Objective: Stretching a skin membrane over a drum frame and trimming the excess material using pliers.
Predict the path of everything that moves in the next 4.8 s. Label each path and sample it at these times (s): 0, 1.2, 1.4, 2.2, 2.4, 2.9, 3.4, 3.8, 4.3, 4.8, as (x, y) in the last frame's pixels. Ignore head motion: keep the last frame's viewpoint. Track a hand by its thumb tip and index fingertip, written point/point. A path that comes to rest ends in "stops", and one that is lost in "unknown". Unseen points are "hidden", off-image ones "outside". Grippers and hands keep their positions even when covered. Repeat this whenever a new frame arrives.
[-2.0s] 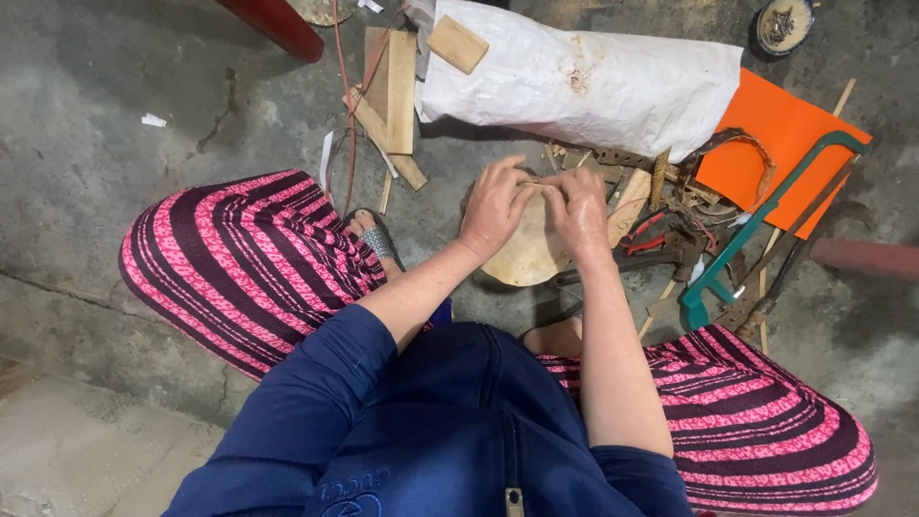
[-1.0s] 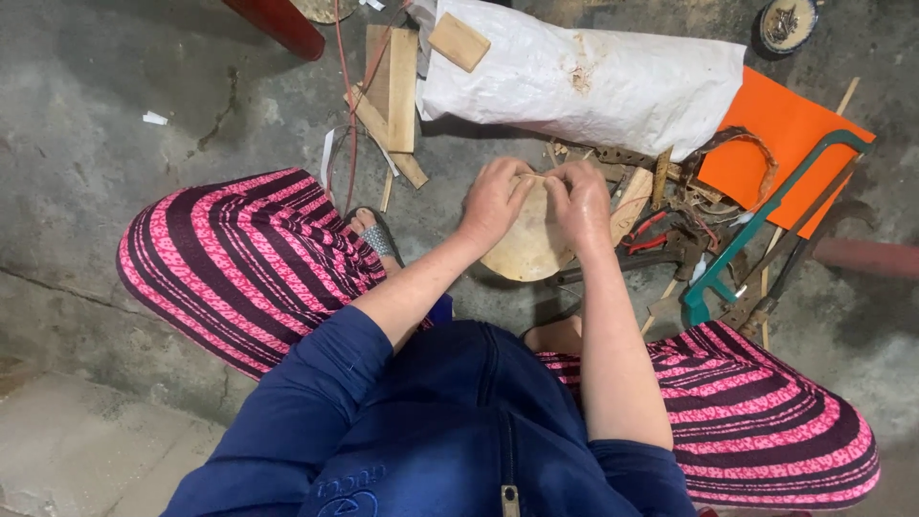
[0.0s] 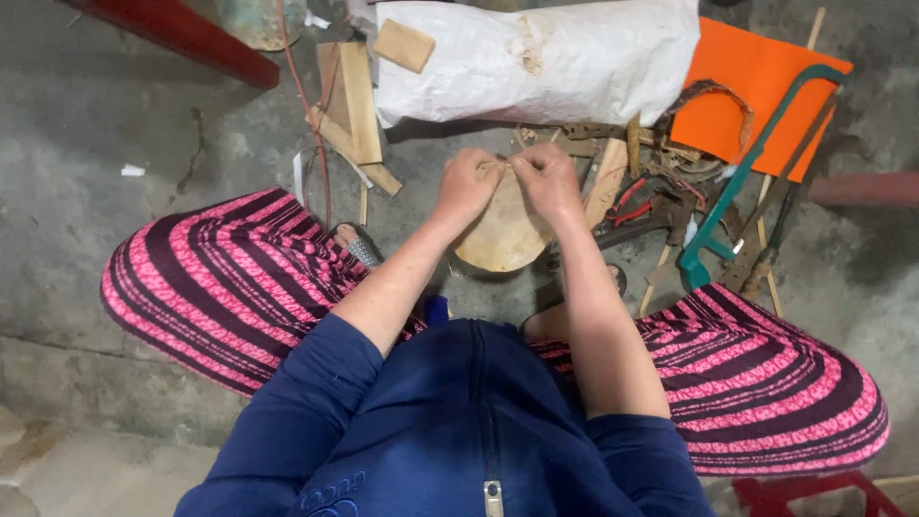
dark-handled hammer: (617, 236) (622, 253) (653, 231) (556, 202) (553, 202) (554, 197) (554, 195) (581, 216) (588, 216) (610, 218)
left hand: (502, 165)/(499, 166) (500, 163)/(496, 165) (500, 160)/(495, 161) (505, 163)/(498, 160) (504, 161)/(497, 158) (503, 159)/(496, 153) (502, 157)/(498, 154) (494, 163)/(502, 144) (496, 169)/(508, 157) (452, 145)/(449, 143)
right hand: (514, 161)/(512, 161) (639, 230)/(648, 229) (660, 198)/(646, 210) (546, 206)/(557, 218) (544, 210)/(556, 216) (543, 202)/(554, 211) (543, 199)/(556, 208) (576, 186)/(569, 210) (591, 182)/(578, 204) (625, 190)/(629, 193)

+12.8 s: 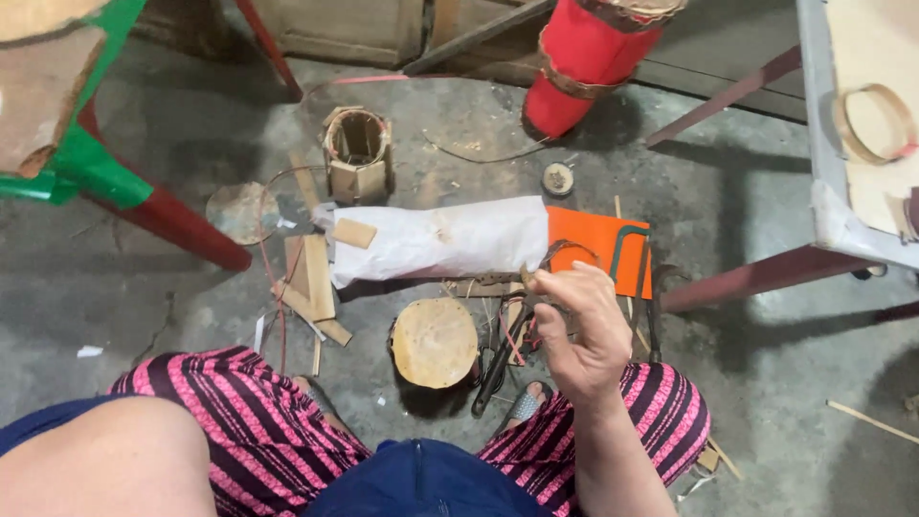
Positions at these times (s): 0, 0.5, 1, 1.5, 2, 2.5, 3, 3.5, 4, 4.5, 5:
round tan skin membrane: (435, 342) (435, 342) (435, 342) (441, 333) (465, 273) (448, 216) (460, 233) (459, 229) (455, 220) (452, 219) (448, 228)
red cylindrical drum frame: (435, 352) (435, 352) (435, 352) (442, 339) (444, 266) (447, 221) (450, 230) (446, 221) (454, 223) (449, 164) (445, 157)
right hand: (534, 309)/(536, 280) (527, 297)/(525, 277) (528, 292)/(526, 278) (469, 315)/(472, 317) (501, 256)/(501, 259) (491, 202)/(494, 212) (511, 222)/(504, 220) (500, 210)/(500, 209) (513, 208)/(498, 205) (522, 208)/(510, 199) (517, 214)/(510, 198)

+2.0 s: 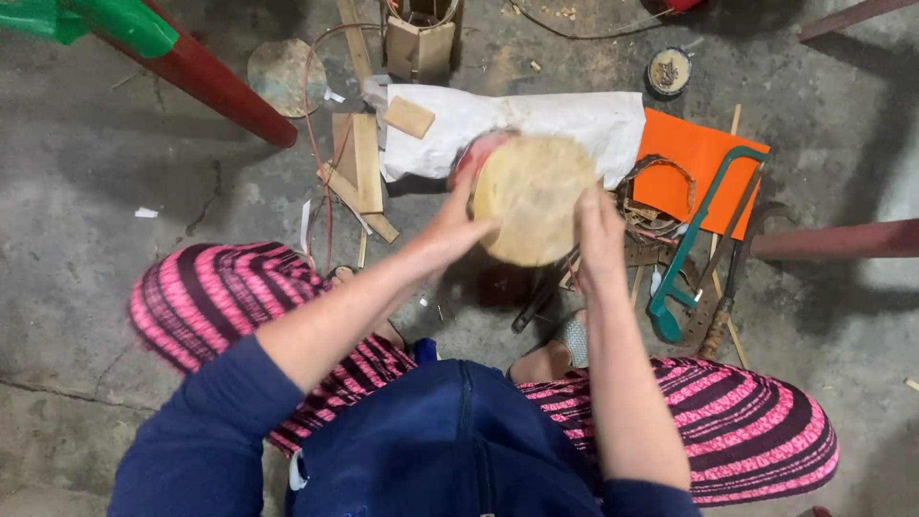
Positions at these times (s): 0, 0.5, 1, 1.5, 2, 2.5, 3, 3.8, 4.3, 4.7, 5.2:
round tan skin membrane: (534, 200) (525, 120) (534, 143) (536, 139) (533, 126) (534, 129) (528, 142) (485, 231) (491, 219) (491, 221) (486, 215)
red cylindrical drum frame: (510, 187) (522, 127) (521, 139) (520, 129) (530, 133) (544, 49) (543, 40) (481, 224) (490, 225) (491, 230) (486, 221)
left hand: (505, 226)/(475, 157) (499, 161)/(479, 99) (480, 125)/(472, 105) (482, 124)/(484, 104) (482, 110)/(477, 97) (466, 94)/(482, 83) (456, 106)/(469, 99) (467, 213)/(449, 205) (472, 190)/(454, 191) (475, 188)/(450, 165) (461, 190)/(442, 167)
right hand: (581, 181)/(575, 182) (582, 107)/(579, 119) (596, 135)/(586, 131) (591, 119)/(587, 116) (609, 119)/(587, 110) (624, 121)/(608, 105) (619, 130)/(611, 105) (531, 210)/(518, 226) (534, 205)/(525, 217) (559, 211)/(550, 214) (560, 182)/(554, 184)

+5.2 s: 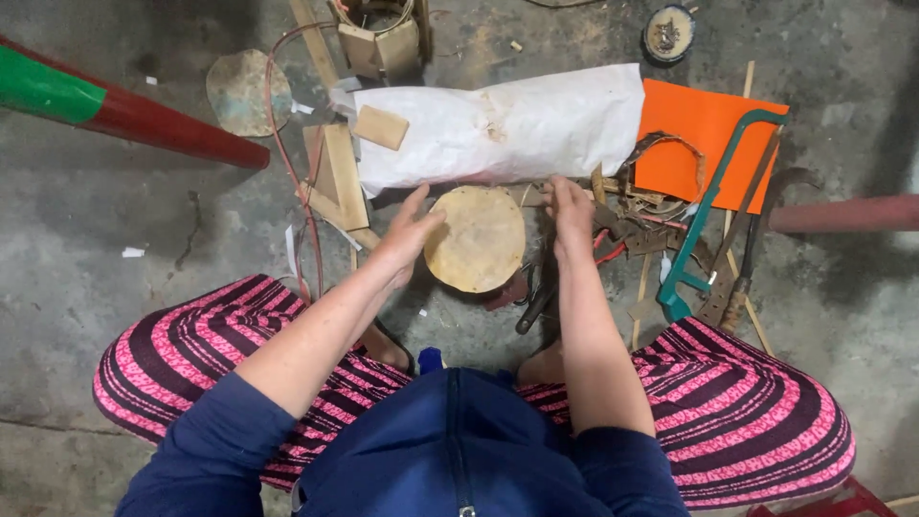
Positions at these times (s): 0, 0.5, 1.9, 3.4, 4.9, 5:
red cylindrical drum frame: (475, 243) (478, 252) (481, 268) (495, 245) stops
left hand: (445, 213)/(424, 185) (455, 227)/(434, 198) (457, 255)/(442, 214) (419, 231)/(423, 223) (453, 257)/(446, 251) (453, 256)/(445, 251)
right hand: (556, 178)/(551, 179) (516, 200)/(514, 194) (529, 227)/(528, 210) (520, 237)/(516, 232) (524, 248)/(522, 249) (524, 247)/(522, 248)

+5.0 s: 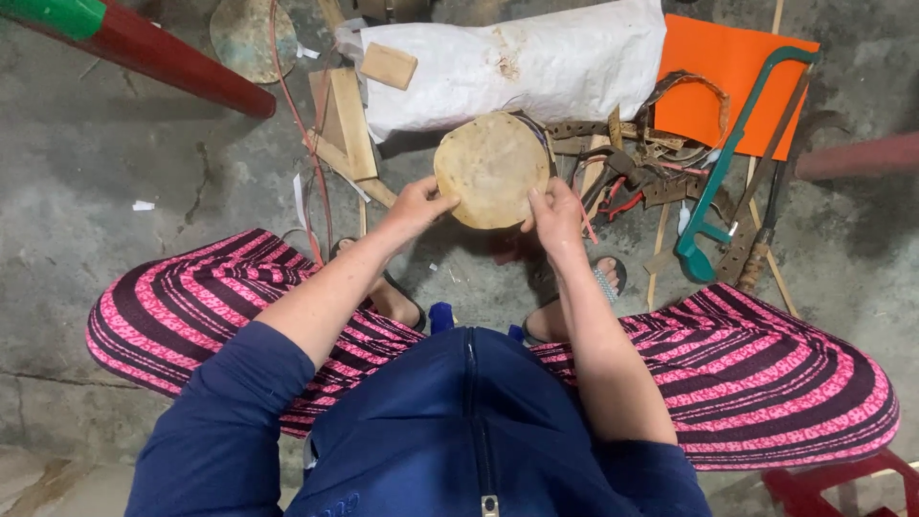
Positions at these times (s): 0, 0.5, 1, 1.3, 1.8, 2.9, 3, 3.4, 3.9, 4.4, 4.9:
left hand: (461, 196)/(454, 193) (460, 191)/(455, 191) (463, 197)/(464, 209) (462, 195)/(458, 200) (524, 228)/(534, 165) (522, 155)/(517, 141) (523, 156)/(519, 146) (539, 172)/(536, 167) (489, 229)/(486, 232) (477, 204)/(481, 211) (490, 211)/(482, 209)
right hand: (534, 190)/(533, 192) (533, 189)/(533, 188) (554, 188)/(551, 173) (556, 193)/(565, 181) (539, 184)/(554, 157) (538, 183)/(551, 151) (539, 183)/(552, 151) (528, 198)/(532, 198) (529, 195)/(531, 193) (532, 196)/(528, 205) (535, 195)/(534, 195)

